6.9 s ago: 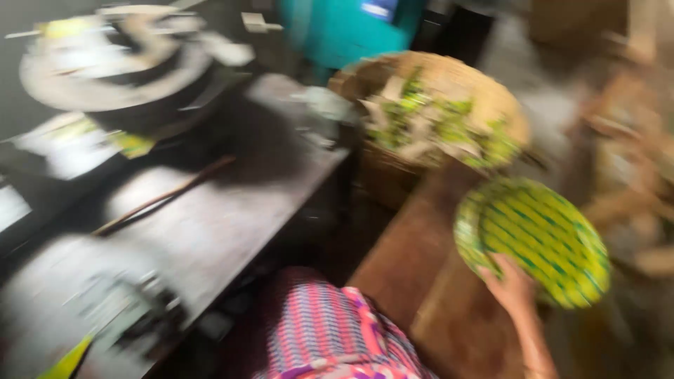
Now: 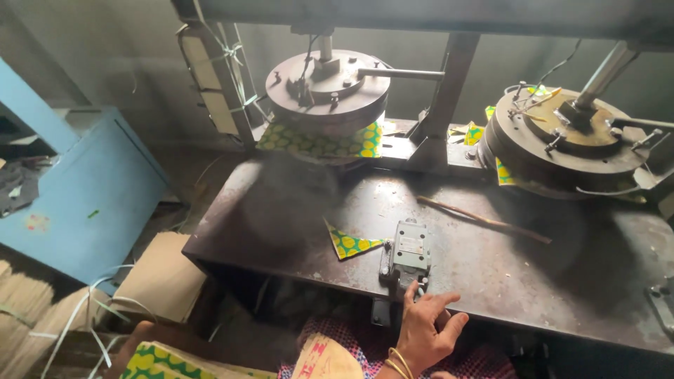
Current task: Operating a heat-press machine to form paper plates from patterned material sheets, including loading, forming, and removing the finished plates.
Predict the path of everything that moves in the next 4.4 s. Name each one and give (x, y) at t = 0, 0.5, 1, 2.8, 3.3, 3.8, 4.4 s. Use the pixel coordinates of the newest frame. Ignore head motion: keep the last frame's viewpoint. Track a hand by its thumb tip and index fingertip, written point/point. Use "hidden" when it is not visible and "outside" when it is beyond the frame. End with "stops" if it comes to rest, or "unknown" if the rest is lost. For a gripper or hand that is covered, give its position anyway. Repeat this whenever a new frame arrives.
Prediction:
black valve lever: (412, 287) (405, 292) (404, 293) (395, 295) stops
left hand: (464, 319)/(458, 301) (463, 322)/(456, 299) (464, 325)/(458, 301) (401, 290)/(381, 266) unknown

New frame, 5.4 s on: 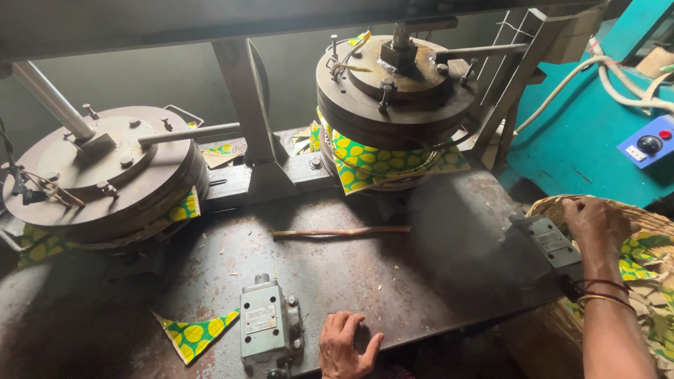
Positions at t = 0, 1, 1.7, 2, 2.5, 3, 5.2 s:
green and yellow paper plate: (384, 160) (384, 160) (404, 214) (566, 378) outside outside hidden
black valve lever: (586, 251) (584, 280) hidden hidden hidden hidden hidden
left hand: (379, 336)/(361, 319) (386, 343)/(364, 319) (392, 347)/(365, 325) (380, 340)/(364, 330) (367, 329)/(361, 324) (366, 330)/(358, 325) outside
right hand: (565, 200)/(579, 210) (579, 247)/(599, 243) (412, 285)/(403, 272) outside outside outside outside

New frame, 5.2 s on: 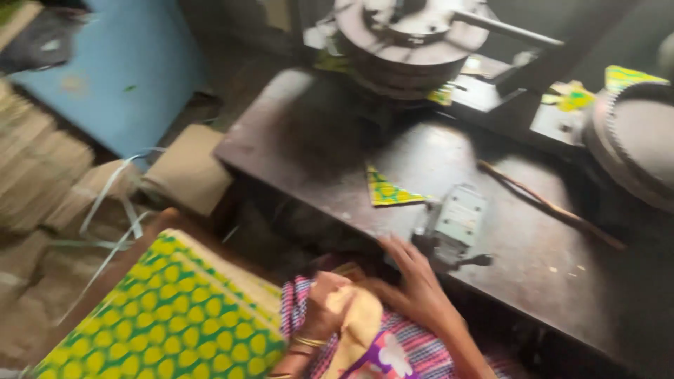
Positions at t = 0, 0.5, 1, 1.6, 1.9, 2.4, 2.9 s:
green and yellow patterned sheet: (168, 321) (168, 321) (164, 358) (145, 335) (176, 366) outside (388, 230)
triangular patterned paper scrap: (388, 192) (323, 270) hidden hidden hidden hidden hidden
right hand: (381, 279)/(396, 233) (349, 289)/(346, 277) (528, 294)/(560, 272) (491, 207)/(482, 201) (392, 232)/(389, 226) (263, 347)/(271, 315) (551, 334)/(563, 281)

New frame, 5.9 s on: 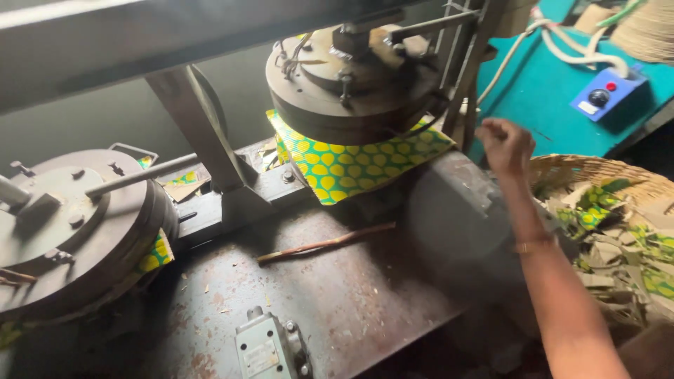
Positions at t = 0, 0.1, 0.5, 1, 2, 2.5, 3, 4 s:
black valve lever: hidden hidden (602, 254) (608, 246) (621, 265) (622, 266) (624, 265) (618, 264)
right hand: (482, 130)/(489, 124) (527, 159)/(533, 156) (614, 224)/(623, 218) (638, 234)/(629, 234) (655, 265)/(646, 260) stops

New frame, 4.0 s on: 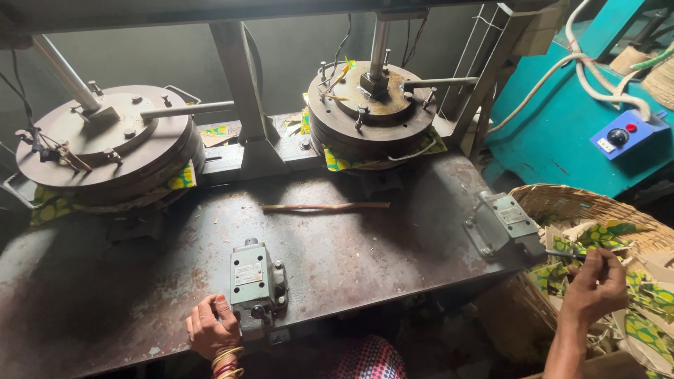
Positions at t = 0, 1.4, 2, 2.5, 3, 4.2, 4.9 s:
green and yellow paper plate: hidden hidden hidden (14, 223) (14, 223) (225, 290) outside
black valve lever: (260, 313) (276, 280) (285, 276) (286, 280) (288, 282) hidden hidden
left hand: (219, 296)/(215, 298) (201, 312)/(200, 310) (122, 329)/(102, 330) (111, 328)/(99, 333) (111, 329)/(101, 333) (120, 316)/(118, 328) (123, 294)/(113, 312)
right hand: (594, 255)/(591, 253) (219, 250)/(230, 241) (226, 246)/(236, 238) (224, 252)/(235, 243) (226, 258)/(236, 249) (349, 350)/(319, 336) outside

